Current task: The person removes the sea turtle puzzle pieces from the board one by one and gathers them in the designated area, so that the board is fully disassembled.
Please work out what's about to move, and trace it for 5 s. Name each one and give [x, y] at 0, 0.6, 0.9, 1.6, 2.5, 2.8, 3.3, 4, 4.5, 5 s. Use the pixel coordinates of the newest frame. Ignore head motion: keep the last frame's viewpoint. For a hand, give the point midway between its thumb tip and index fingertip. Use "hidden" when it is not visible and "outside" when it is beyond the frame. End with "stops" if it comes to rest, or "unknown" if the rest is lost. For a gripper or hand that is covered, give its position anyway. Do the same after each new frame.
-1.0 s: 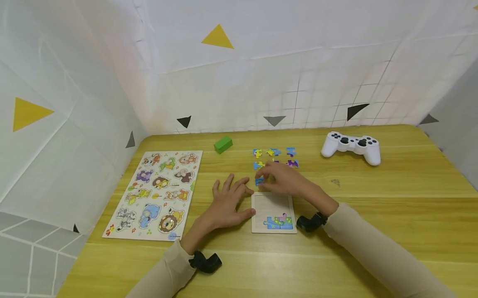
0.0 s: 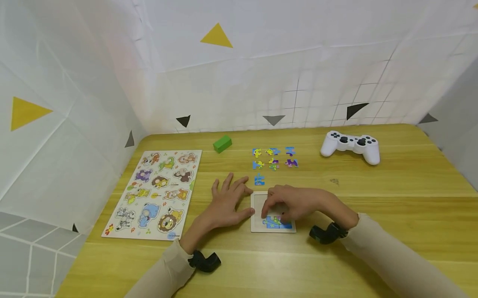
blue and green edge jigsaw piece: [272, 222] [271, 222] [272, 221] [268, 211] [275, 179] stops
right hand: [278, 220] [278, 220] [278, 220] [275, 211] [282, 178] stops

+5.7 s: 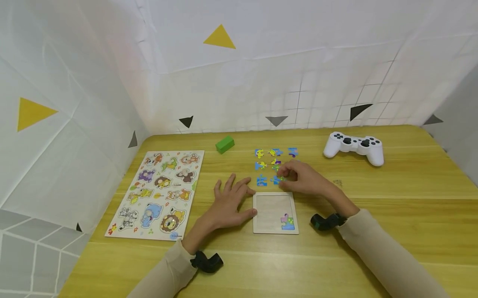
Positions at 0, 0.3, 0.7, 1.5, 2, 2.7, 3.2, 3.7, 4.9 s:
blue, pink and green corner jigsaw piece: [288, 223] [288, 223] [288, 223] [288, 223] [288, 222] [287, 223] [287, 223] [287, 221] [292, 198]
right hand: [285, 181] [284, 187] [284, 207] [291, 226] [291, 226] [292, 226] [291, 229] [290, 225] [295, 201]

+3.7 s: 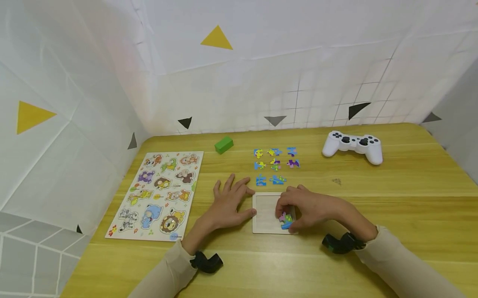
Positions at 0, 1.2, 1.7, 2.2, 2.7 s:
blue, pink and green corner jigsaw piece: [286, 221] [291, 198] [299, 185] [298, 181] [297, 180]
right hand: [289, 225] [294, 201] [302, 187] [300, 182] [300, 180]

